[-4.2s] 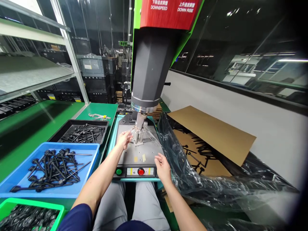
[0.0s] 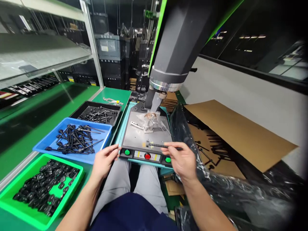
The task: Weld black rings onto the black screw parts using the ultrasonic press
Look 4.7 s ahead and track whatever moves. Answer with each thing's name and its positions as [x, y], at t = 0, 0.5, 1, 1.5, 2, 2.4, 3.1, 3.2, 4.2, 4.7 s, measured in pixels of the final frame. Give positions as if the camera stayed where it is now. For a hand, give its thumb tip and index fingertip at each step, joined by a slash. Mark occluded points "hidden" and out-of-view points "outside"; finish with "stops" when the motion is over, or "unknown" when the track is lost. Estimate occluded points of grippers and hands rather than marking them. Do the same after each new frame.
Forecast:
black screw part: [159, 145] [141, 150] [141, 153] [142, 154] [145, 153] [148, 144] [150, 126] [149, 125] [151, 121] [151, 121]
black ring: [119, 148] [131, 144] [137, 149] [138, 148] [142, 149] [153, 143] [153, 123] [153, 121] [154, 115] [154, 116]
left hand: [119, 150]/[119, 145] [130, 144]/[130, 139] [134, 150]/[136, 147] [137, 149]/[137, 146] [142, 152]/[141, 149] [144, 138]/[142, 135] [143, 125]/[142, 125] [142, 124]/[141, 123] [144, 114]/[141, 115] [146, 117]/[141, 119]
right hand: [170, 146]/[171, 146] [146, 154]/[147, 155] [143, 157]/[139, 154] [142, 158]/[141, 156] [145, 159]/[144, 157] [152, 142]/[151, 140] [151, 125]/[152, 122] [152, 123]/[153, 120] [152, 115]/[151, 114] [156, 115]/[155, 114]

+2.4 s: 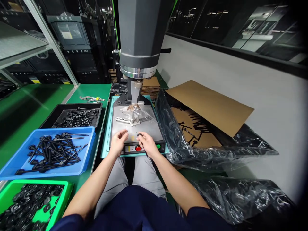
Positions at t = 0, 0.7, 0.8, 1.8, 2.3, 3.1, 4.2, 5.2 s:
clear plastic film: [135, 114] [132, 112] [131, 112] [127, 110] [129, 111] [128, 112] [133, 113] [133, 113]
black screw part: [135, 138] [135, 119] [133, 118] [134, 114] stops
black ring: [139, 135] [137, 115] [137, 113] [136, 107] [136, 107] [136, 107] [136, 107] hidden
left hand: [129, 133]/[127, 130] [127, 119]/[126, 119] [125, 118]/[125, 118] [124, 108]/[121, 110] [127, 111]/[123, 114] [124, 120]/[121, 122] [116, 149]/[111, 145] [116, 139]/[113, 136]
right hand: [137, 135]/[137, 133] [135, 117]/[136, 114] [135, 116]/[136, 112] [134, 107]/[133, 106] [138, 106]/[137, 105] [141, 112]/[142, 115] [159, 145]/[163, 138] [162, 143]/[163, 139]

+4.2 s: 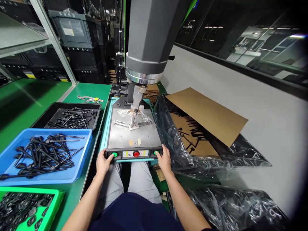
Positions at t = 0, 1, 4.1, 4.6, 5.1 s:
left hand: [113, 154]/[108, 149] [115, 144]/[111, 140] [68, 195]/[67, 192] unknown

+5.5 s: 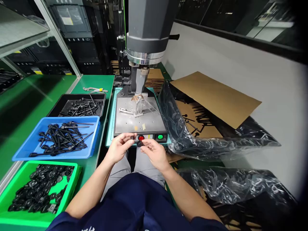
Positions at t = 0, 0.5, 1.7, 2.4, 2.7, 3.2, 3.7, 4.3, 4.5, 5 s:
clear plastic film: [141, 105] [141, 105] [141, 105] [134, 104] [133, 102] [133, 102] [136, 102] [138, 103] [141, 103] [147, 99]
black screw part: [143, 145] [144, 140] [144, 121] [139, 102] [137, 100] [135, 99] [137, 102] stops
black ring: [133, 137] [138, 138] [146, 122] [142, 99] [139, 96] stops
left hand: [134, 141]/[134, 135] [137, 142]/[137, 135] [131, 119]/[130, 120] [132, 107]/[129, 108] [131, 101]/[128, 102] [130, 100]/[127, 101] [132, 101]/[129, 102] [128, 103]/[125, 104] [129, 99]/[126, 101] [140, 108]/[134, 102]
right hand: [141, 147]/[140, 142] [139, 143]/[137, 139] [144, 122]/[143, 120] [142, 102]/[142, 98] [138, 98]/[139, 95] [138, 96]/[138, 97] [146, 99]/[144, 97] [149, 106]/[152, 99] [154, 98]/[151, 97] [174, 95]/[168, 94]

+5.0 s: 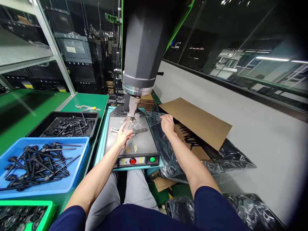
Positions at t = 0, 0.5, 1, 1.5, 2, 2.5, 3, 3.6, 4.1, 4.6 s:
clear plastic film: [140, 120] [138, 121] [135, 124] [136, 127] [136, 127] [136, 127] [136, 127] [135, 126] [133, 124] [131, 126]
black screw part: [130, 124] [130, 124] [130, 124] [130, 124] [130, 124] [130, 124] [130, 124] [130, 124] [128, 125] [124, 146]
black ring: [132, 118] [132, 118] [132, 118] [132, 118] [132, 118] hidden hidden hidden [133, 119] [132, 142]
left hand: [133, 130]/[127, 123] [131, 131]/[123, 124] [128, 131]/[124, 128] [112, 153]/[105, 147] [111, 161]/[103, 153] [110, 160]/[104, 153] [121, 140]/[118, 137] [131, 128]/[129, 130] [128, 123]/[126, 125] [126, 147]/[125, 141]
right hand: [163, 118]/[158, 117] [159, 123]/[156, 122] [164, 132]/[158, 124] [160, 158]/[160, 151] [154, 159]/[158, 154] [153, 160]/[159, 154] [157, 155]/[157, 153] [136, 128]/[137, 122] [133, 118]/[133, 118] [132, 144]/[130, 139]

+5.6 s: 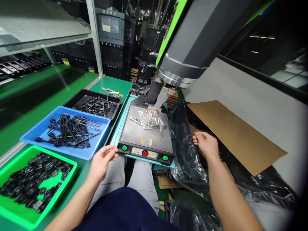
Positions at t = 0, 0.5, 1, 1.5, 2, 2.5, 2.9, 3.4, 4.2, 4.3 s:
black screw part: hidden hidden [200, 143] [165, 153] [129, 155] [136, 154] [135, 155] [136, 155] [154, 124] [156, 119]
black ring: hidden hidden hidden [46, 169] [119, 146] [124, 145] [125, 145] [129, 146] [154, 115] [156, 111]

